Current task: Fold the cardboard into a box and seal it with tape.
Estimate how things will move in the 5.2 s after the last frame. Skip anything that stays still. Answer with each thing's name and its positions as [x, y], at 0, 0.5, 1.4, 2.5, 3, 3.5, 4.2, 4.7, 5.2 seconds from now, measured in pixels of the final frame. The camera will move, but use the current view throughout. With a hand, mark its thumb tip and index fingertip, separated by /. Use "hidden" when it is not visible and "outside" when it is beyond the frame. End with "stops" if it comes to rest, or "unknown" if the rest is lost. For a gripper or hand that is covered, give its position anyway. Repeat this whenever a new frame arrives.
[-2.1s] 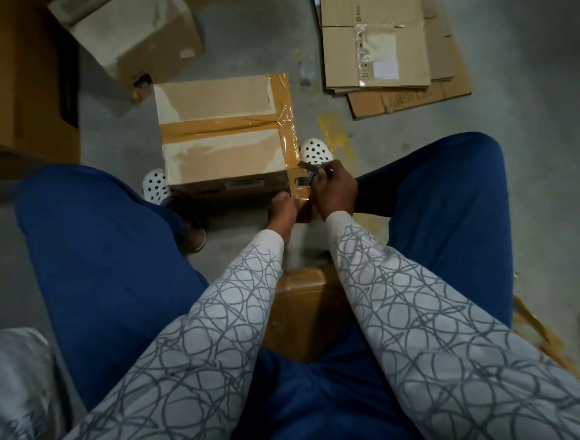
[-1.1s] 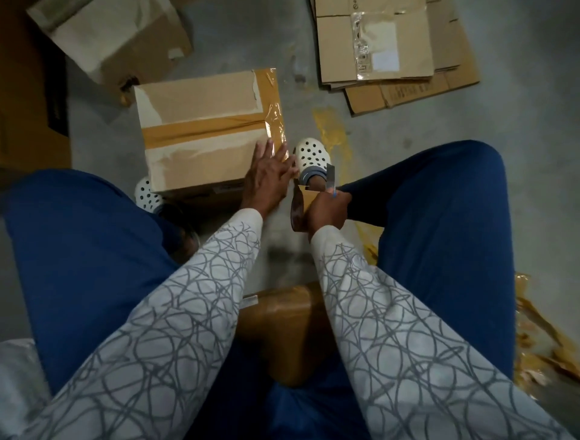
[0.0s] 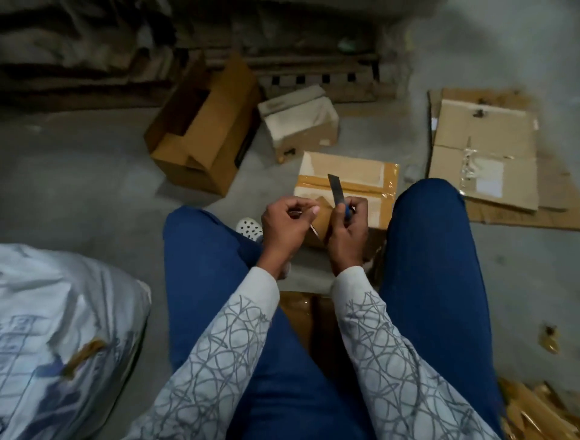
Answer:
brown packing tape roll: [318, 220] [341, 215] [367, 214] [375, 218] [372, 219] [371, 218] [372, 216] [349, 201] [352, 202]
blue-handled utility knife: [341, 199] [366, 208] [380, 243] [391, 243] [392, 241] [390, 236] [392, 234] [385, 216] [384, 218]
left hand: [317, 209]/[315, 204] [345, 226]/[334, 199] [369, 238]/[358, 196] [375, 240]/[364, 198] [373, 239]/[359, 199] [370, 236]/[357, 198] [373, 235]/[358, 195] [344, 206]/[334, 192] [349, 204]/[337, 192]
right hand: [341, 205]/[339, 208] [364, 214]/[370, 203] [376, 228]/[378, 219] [383, 239]/[380, 227] [381, 230]/[385, 230] [377, 224]/[378, 221] [388, 228]/[383, 223] [390, 221]/[384, 216] [391, 220]/[385, 218]

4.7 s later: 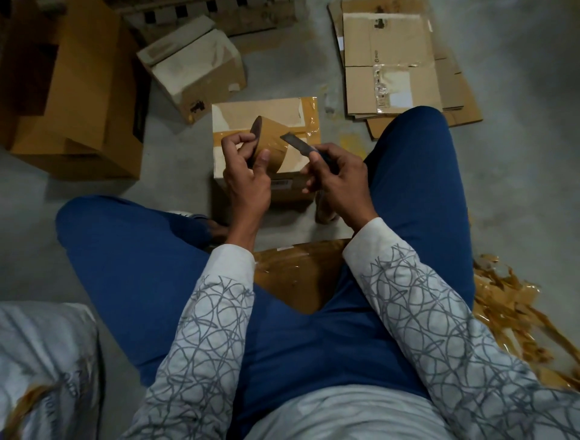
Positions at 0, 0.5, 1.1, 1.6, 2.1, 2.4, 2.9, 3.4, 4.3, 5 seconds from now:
brown packing tape roll: [268, 145] [271, 144] [274, 146] [282, 149] [288, 161] [284, 160] [289, 160] [284, 159] [286, 161] [281, 155]
blue-handled utility knife: [310, 151] [309, 154] [310, 159] [332, 135] [334, 145] [333, 142] [330, 140] [330, 143] [333, 139] [325, 144]
left hand: [264, 151]/[249, 139] [269, 148]/[252, 138] [269, 154]/[254, 141] [276, 154]/[262, 142] [284, 165]/[274, 152] [287, 170]/[278, 156] [287, 176]/[279, 164] [287, 173]/[275, 164] [286, 172]/[273, 169] [283, 172]/[275, 172]
right hand: [316, 156]/[309, 151] [317, 154]/[311, 153] [317, 159]/[310, 158] [332, 142]/[319, 160] [302, 163]/[320, 158] [299, 166]/[319, 155] [300, 171]/[318, 156] [295, 162]/[317, 153] [303, 165]/[315, 150] [307, 171]/[315, 159]

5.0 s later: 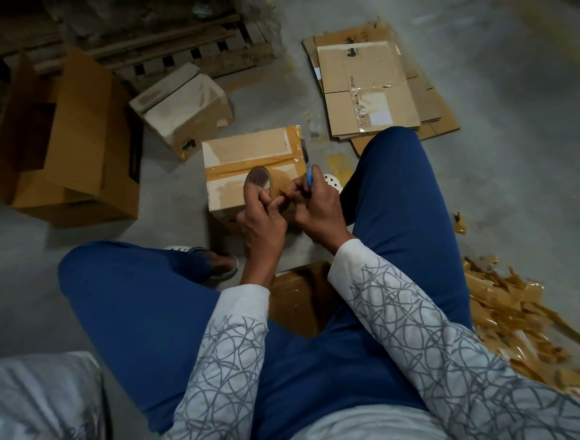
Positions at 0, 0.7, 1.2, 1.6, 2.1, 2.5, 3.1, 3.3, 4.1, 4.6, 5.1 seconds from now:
brown packing tape roll: [269, 185] [277, 188] [287, 197] [290, 186] [289, 177] [280, 180] [281, 181] [283, 179] [272, 173] [276, 174] [278, 169]
blue-handled utility knife: [309, 171] [330, 159] [325, 165] [327, 164] [322, 171] [329, 164] [332, 162] [336, 163] [323, 167] stops
left hand: [273, 201]/[265, 202] [274, 197]/[280, 188] [285, 203]/[290, 194] [269, 205]/[282, 189] [269, 199]/[273, 182] [264, 189]/[255, 171] [270, 194]/[269, 189] [273, 196]/[271, 190] [266, 191]/[253, 185] [268, 192]/[260, 182] [264, 189]/[260, 184]
right hand: [296, 197]/[301, 186] [295, 175]/[311, 172] [297, 189]/[313, 180] [292, 188]/[311, 182] [290, 197]/[300, 181] [292, 193]/[310, 178] [293, 194]/[316, 180] [295, 193]/[316, 180] [284, 196]/[308, 188] [284, 197]/[305, 190] [285, 192]/[305, 187]

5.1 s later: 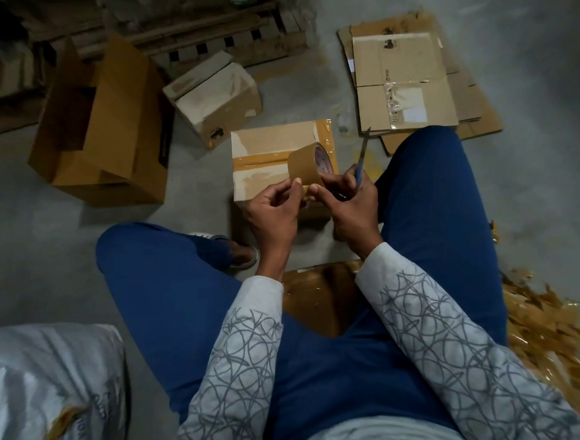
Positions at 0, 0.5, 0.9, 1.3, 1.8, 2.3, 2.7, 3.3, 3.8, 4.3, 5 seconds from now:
brown packing tape roll: [310, 164] [312, 168] [310, 169] [311, 171] [312, 176] [308, 173] [310, 174] [310, 173] [310, 174] [310, 176] [313, 169]
blue-handled utility knife: [361, 164] [354, 168] [359, 167] [353, 172] [351, 172] [349, 171] [347, 174] [351, 173] [346, 173] [346, 175] [348, 178]
left hand: [293, 183]/[290, 178] [291, 186]/[290, 182] [289, 182]/[292, 182] [291, 184]/[292, 184] [291, 187]/[294, 191] [290, 185]/[288, 182] [288, 188]/[293, 190] [289, 181]/[289, 183] stops
right hand: [316, 189]/[337, 184] [311, 190]/[327, 180] [313, 186]/[335, 186] [310, 188]/[326, 181] [309, 190]/[326, 180] [309, 192]/[323, 179] [309, 194]/[320, 179] [311, 189]/[327, 186] [309, 194]/[320, 182] stops

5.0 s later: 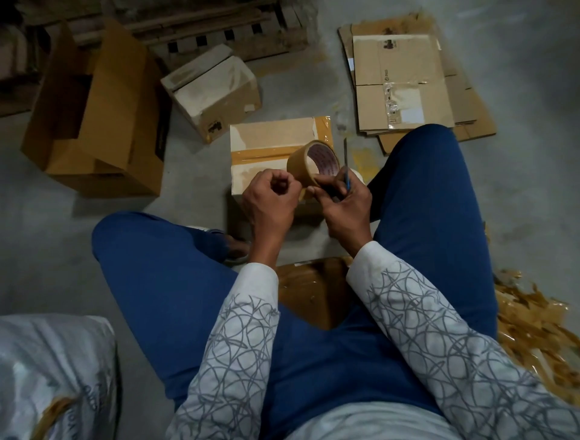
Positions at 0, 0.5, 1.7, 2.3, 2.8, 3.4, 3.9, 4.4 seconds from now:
brown packing tape roll: [314, 163] [317, 161] [316, 161] [311, 163] [330, 167] [341, 180] [335, 178] [328, 174]
blue-handled utility knife: [347, 173] [358, 170] [347, 179] [346, 175] [373, 161] [395, 167] [386, 166] [377, 165]
left hand: [290, 180]/[289, 178] [293, 186]/[298, 185] [301, 189]/[299, 185] [298, 191]/[296, 189] [308, 188]/[303, 188] [320, 208]/[313, 207] [299, 214]/[301, 199] [292, 215]/[308, 198]
right hand: [312, 189]/[321, 177] [319, 177]/[332, 179] [316, 181]/[323, 173] [308, 187]/[321, 178] [330, 168]/[352, 176] [351, 162]/[374, 172] [348, 159]/[350, 164] [340, 162]/[344, 165]

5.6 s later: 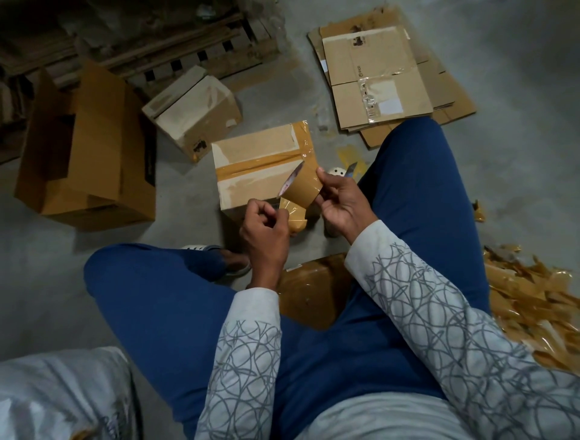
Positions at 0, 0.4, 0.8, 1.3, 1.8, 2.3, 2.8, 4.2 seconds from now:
brown packing tape roll: [301, 184] [302, 183] [303, 179] [293, 193] [275, 230] [257, 216] [212, 176] [227, 215]
blue-handled utility knife: [350, 172] [352, 170] [355, 164] [315, 176] [284, 191] [272, 187] [226, 154] hidden
left hand: [279, 211]/[274, 215] [283, 212]/[287, 208] [277, 222]/[287, 222] [261, 209]/[275, 200] [230, 187]/[221, 159] [205, 159]/[208, 161] [200, 130]/[199, 134] [214, 148]/[217, 143]
right hand: [312, 174]/[316, 174] [314, 172]/[318, 171] [322, 161]/[321, 164] [278, 184]/[289, 184] [268, 191]/[263, 187] [246, 206]/[256, 197] [204, 163]/[215, 164] unknown

